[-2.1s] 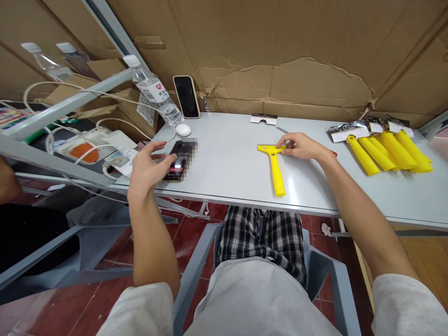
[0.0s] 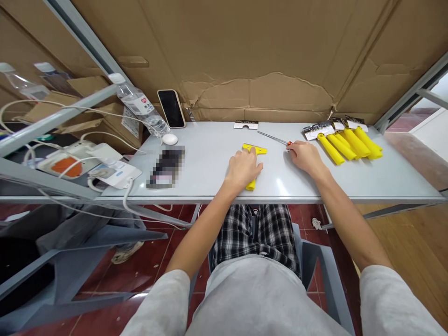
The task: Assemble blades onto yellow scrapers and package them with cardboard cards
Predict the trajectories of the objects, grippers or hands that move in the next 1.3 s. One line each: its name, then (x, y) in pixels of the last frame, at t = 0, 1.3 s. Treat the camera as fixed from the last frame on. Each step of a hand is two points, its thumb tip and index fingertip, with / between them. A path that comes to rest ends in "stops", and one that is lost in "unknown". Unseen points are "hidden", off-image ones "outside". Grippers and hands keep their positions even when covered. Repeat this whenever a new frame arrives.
left hand: (259, 162)/(253, 152) (244, 164)/(250, 149)

